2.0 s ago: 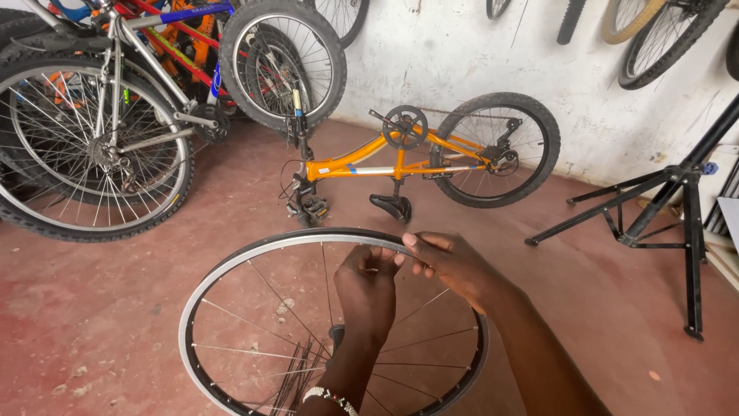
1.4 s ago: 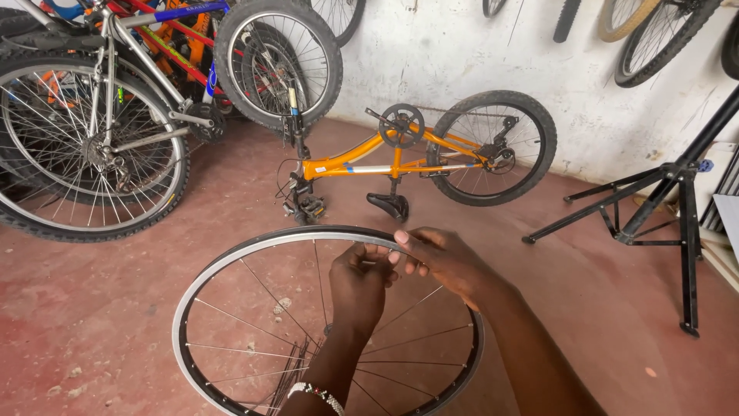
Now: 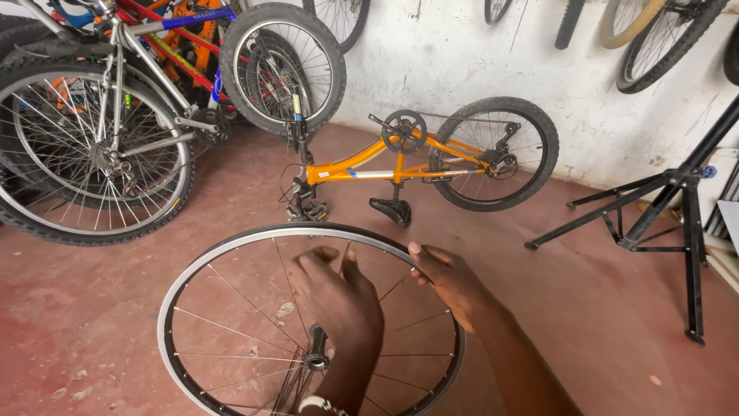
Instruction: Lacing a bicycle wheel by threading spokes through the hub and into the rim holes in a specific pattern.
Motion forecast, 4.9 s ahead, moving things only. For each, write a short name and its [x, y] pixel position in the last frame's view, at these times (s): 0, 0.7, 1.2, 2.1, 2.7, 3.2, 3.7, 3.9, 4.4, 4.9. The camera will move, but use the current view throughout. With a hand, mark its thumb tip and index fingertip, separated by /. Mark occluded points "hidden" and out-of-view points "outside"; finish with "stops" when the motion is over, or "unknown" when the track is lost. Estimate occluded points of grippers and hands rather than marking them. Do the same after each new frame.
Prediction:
bicycle wheel with black and silver rim, no tire: [313, 335] [299, 337] [296, 338] [337, 307] [354, 292] [395, 271] [409, 274] [396, 307] [380, 313] [372, 316]
left hand: [350, 255]/[336, 256] [389, 277]/[389, 272] [390, 270]/[388, 270] [291, 280]/[269, 295] [360, 300]/[337, 301] [310, 233]/[328, 232] [324, 335]/[312, 361] [308, 365]/[308, 367] [293, 359]/[292, 355] [291, 360]/[289, 370]
right hand: [415, 251]/[413, 268] [394, 249]/[380, 267] [386, 246]/[377, 254] [450, 231]/[470, 262] [483, 235]/[490, 262] [455, 261]/[481, 288] [510, 262]/[502, 286] [507, 318]/[506, 337] [485, 336]/[471, 356] [465, 342]/[461, 366]

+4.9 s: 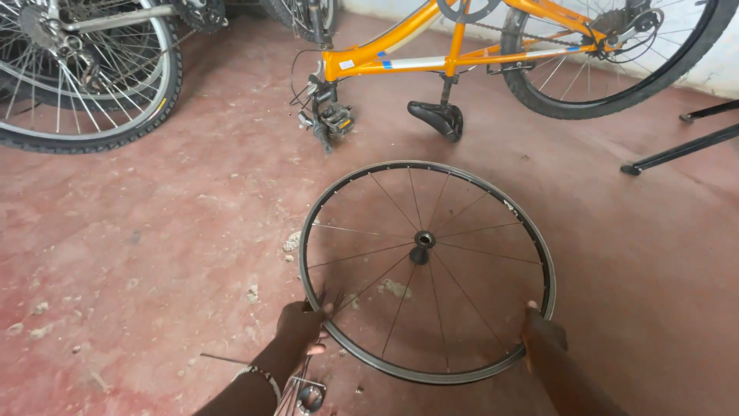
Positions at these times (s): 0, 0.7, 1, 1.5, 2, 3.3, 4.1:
bicycle wheel with black and silver rim, no tire: [426, 266] [444, 284] stops
bundle of black spokes: [303, 367] [303, 367] [307, 362] [303, 378] [288, 389] [276, 383] [251, 364]
left hand: [329, 307]/[327, 316] [296, 369]/[297, 345] [304, 358]/[306, 353] [305, 349]/[306, 346] [321, 358]/[321, 355] [306, 327]/[304, 331] [300, 345]/[303, 349]
right hand: [535, 303]/[526, 330] [349, 380]/[359, 374] [345, 362]/[354, 350] [355, 354]/[354, 355] [315, 351]/[326, 366] [307, 344]/[322, 350] [316, 370]/[315, 375]

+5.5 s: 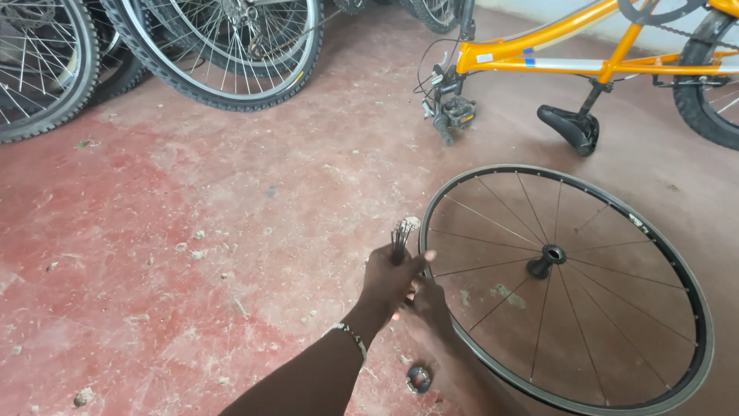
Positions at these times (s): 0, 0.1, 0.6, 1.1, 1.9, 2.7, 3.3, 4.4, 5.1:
bundle of black spokes: [398, 266] [398, 264] [407, 270] [407, 271] [376, 284] [384, 293] [390, 292] [398, 295] [401, 292]
left hand: [430, 256]/[409, 272] [422, 254]/[409, 278] [435, 253]/[416, 282] [420, 249]/[426, 254] [380, 256]/[378, 256] [389, 260]/[388, 263] stops
right hand: [396, 305]/[394, 287] [396, 303]/[393, 294] [394, 303]/[393, 304] [399, 301]/[392, 292] [395, 286]/[397, 288] [391, 293]/[395, 290] [397, 279]/[398, 286] [409, 271]/[405, 290] [398, 281]/[404, 285]

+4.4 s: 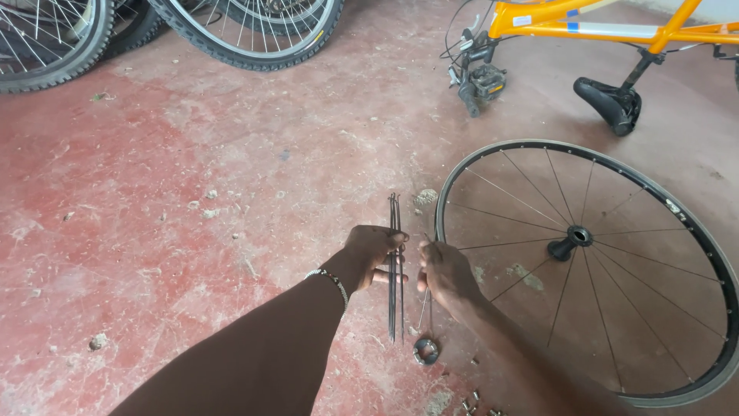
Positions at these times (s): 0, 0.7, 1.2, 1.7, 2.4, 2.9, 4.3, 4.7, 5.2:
bundle of black spokes: [410, 268] [413, 265] [431, 268] [427, 266] [440, 292] [411, 284] [433, 361] [429, 356] [431, 355]
small bunch of loose black spokes: hidden hidden [391, 272] [391, 268] [376, 274] stops
left hand: [402, 235]/[401, 236] [403, 237]/[400, 238] [404, 238]/[400, 238] [406, 238]/[404, 240] [430, 226]/[424, 252] [425, 274]/[420, 284] [441, 372]/[436, 368] [442, 366]/[439, 365] [432, 369]/[432, 362]
right hand: [423, 245]/[418, 264] [411, 254]/[417, 258] [402, 255]/[413, 261] [405, 250]/[407, 262] [422, 254]/[415, 258] [472, 345]/[476, 358] [501, 387]/[500, 373] [479, 388]/[470, 379] [493, 379]/[490, 378]

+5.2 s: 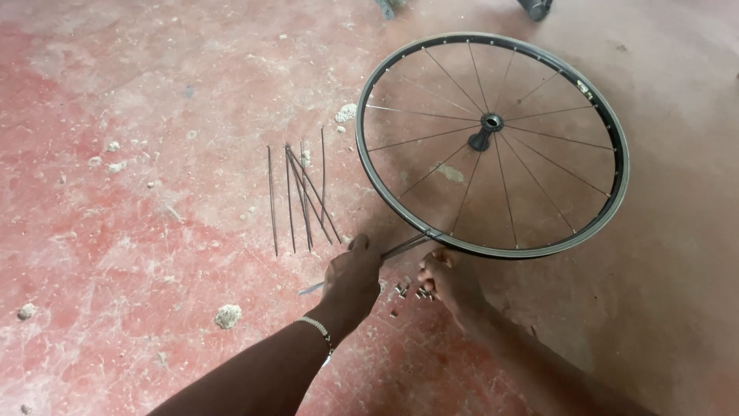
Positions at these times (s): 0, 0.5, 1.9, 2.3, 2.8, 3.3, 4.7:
bundle of black spokes: [367, 261] [363, 264] [369, 258] [368, 256] [365, 257] [387, 266] [357, 282]
handful of small metal spoke nipples: [420, 289] [420, 291] [407, 295] [423, 284] [429, 279] [412, 280] [358, 262]
left hand: [370, 273]/[370, 267] [362, 273]/[364, 261] [377, 260]/[372, 258] [376, 260]/[373, 266] [371, 260]/[371, 270] [408, 263]/[409, 271] [337, 240]/[353, 262]
right hand: [424, 270]/[423, 271] [423, 292]/[417, 288] [410, 295]/[416, 298] [415, 274]/[415, 284] [413, 284]/[414, 284] [417, 255]/[413, 264] [379, 274]/[390, 297]

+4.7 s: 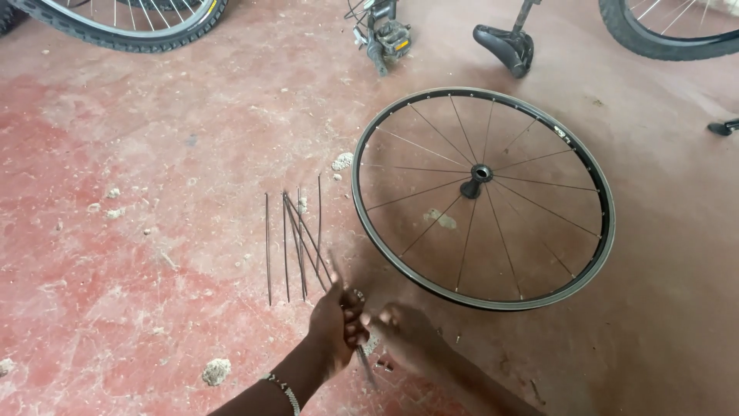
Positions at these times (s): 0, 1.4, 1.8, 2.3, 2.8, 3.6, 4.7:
bicycle wheel with black and silver rim, no tire: [483, 192] [483, 192] [483, 192] [460, 190] [455, 184] [606, 209] [366, 339]
bundle of black spokes: [351, 324] [355, 292] [441, 266] [517, 270] [693, 333] outside [530, 258]
left hand: [332, 281]/[348, 303] [305, 243]/[320, 261] [347, 246]/[358, 255] [341, 185]/[361, 196] [458, 172]/[435, 231] [369, 177]/[380, 226] [626, 169]/[604, 293]
right hand: [373, 316]/[384, 340] [404, 317]/[407, 347] [489, 254]/[463, 262] [604, 223]/[570, 251] [733, 164]/[706, 227] outside/[699, 27] [684, 62]/[648, 101]

